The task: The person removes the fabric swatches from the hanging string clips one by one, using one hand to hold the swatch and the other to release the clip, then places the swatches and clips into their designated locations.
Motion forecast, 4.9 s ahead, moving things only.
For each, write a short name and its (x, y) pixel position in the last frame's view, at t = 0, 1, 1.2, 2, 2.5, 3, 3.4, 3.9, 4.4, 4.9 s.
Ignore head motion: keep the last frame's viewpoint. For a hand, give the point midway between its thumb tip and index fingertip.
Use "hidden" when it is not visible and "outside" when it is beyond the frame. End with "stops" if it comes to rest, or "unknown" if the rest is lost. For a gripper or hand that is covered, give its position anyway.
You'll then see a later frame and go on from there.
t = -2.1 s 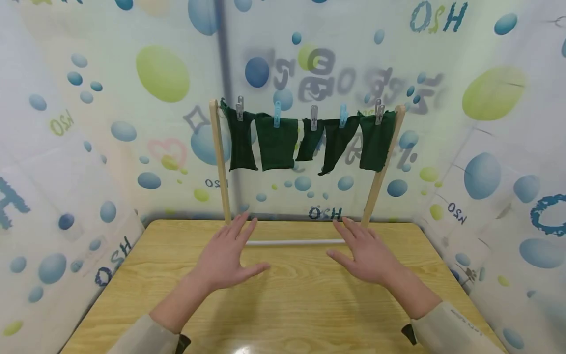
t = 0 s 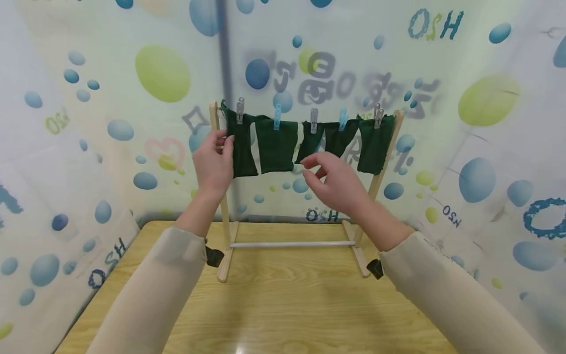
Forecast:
dark green fabric swatch: (241, 146) (240, 151) (241, 151) (237, 141) (237, 143) (236, 147) (235, 146) (230, 155) (212, 187) (193, 214)
gray clothespin: (240, 111) (240, 111) (240, 111) (241, 113) (243, 114) (244, 113) (253, 111) (291, 131) (350, 162) (383, 198)
left hand: (226, 134) (222, 139) (222, 139) (223, 137) (220, 129) (218, 123) (217, 126) (210, 135) (195, 155) (178, 183)
right hand: (298, 170) (242, 104) (235, 105) (234, 109) (239, 112) (243, 106) (255, 105) (296, 129) (354, 163) (388, 201)

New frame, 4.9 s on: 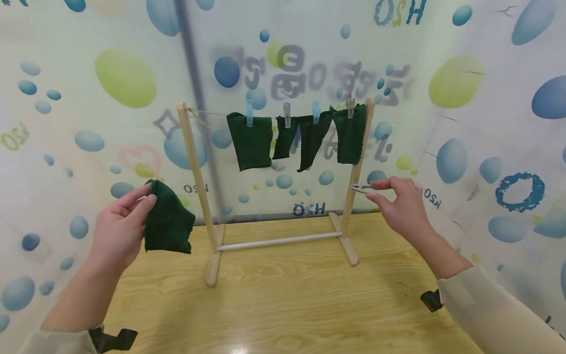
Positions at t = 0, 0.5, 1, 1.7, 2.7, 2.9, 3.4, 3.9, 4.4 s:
dark green fabric swatch: (168, 220) (157, 252) (143, 263) (144, 260) (156, 248) (151, 265) (146, 269) (150, 265) (152, 264)
gray clothespin: (361, 188) (376, 208) (383, 221) (380, 235) (373, 237) stops
left hand: (150, 189) (144, 222) (129, 234) (131, 236) (140, 232) (132, 249) (130, 259) (147, 268) (148, 269)
right hand: (366, 190) (378, 209) (385, 220) (381, 235) (375, 239) stops

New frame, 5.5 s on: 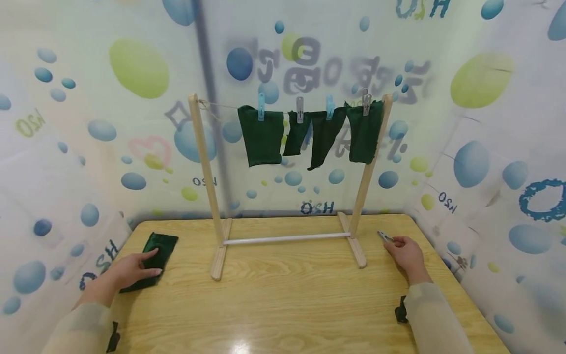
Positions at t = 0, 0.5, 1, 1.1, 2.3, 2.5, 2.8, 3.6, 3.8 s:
left hand: (155, 260) (155, 260) (154, 261) (154, 260) (153, 243) (167, 228) (187, 208) (239, 140) (244, 131)
right hand: (386, 241) (387, 242) (387, 241) (388, 240) (367, 218) (348, 205) (326, 175) (271, 109) (263, 102)

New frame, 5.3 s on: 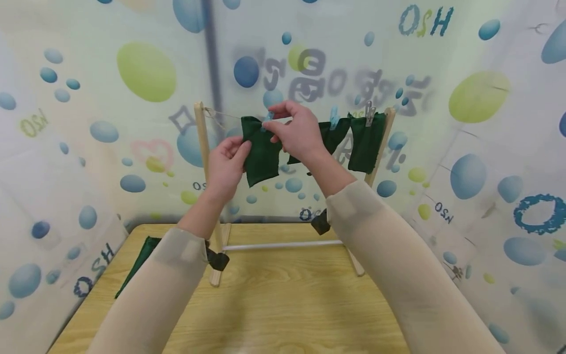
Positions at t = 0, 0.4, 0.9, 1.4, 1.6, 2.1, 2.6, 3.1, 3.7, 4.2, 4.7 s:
wide dark green fabric swatch: (262, 152) (262, 153) (250, 175) (217, 204) (206, 213) (195, 238) (186, 247) (181, 251) (188, 253) (196, 261) (195, 262)
light blue clothespin: (268, 120) (270, 122) (283, 128) (322, 180) (340, 198) (364, 226) (380, 238) (400, 241) (408, 242) (412, 247) (417, 257)
left hand: (245, 140) (245, 142) (233, 152) (208, 181) (197, 192) (184, 214) (177, 228) (174, 233) (181, 232) (183, 247) (181, 258)
right hand: (262, 116) (268, 119) (284, 128) (324, 178) (341, 198) (364, 227) (381, 236) (401, 239) (407, 240) (414, 244) (419, 251)

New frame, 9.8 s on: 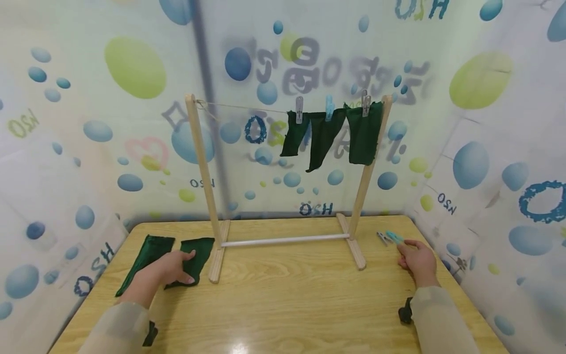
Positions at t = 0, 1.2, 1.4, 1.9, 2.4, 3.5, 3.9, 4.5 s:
left hand: (191, 267) (190, 255) (201, 245) (246, 194) (278, 130) (287, 127) stops
right hand: (399, 245) (403, 222) (389, 211) (343, 160) (304, 106) (291, 105) (292, 110) (303, 103)

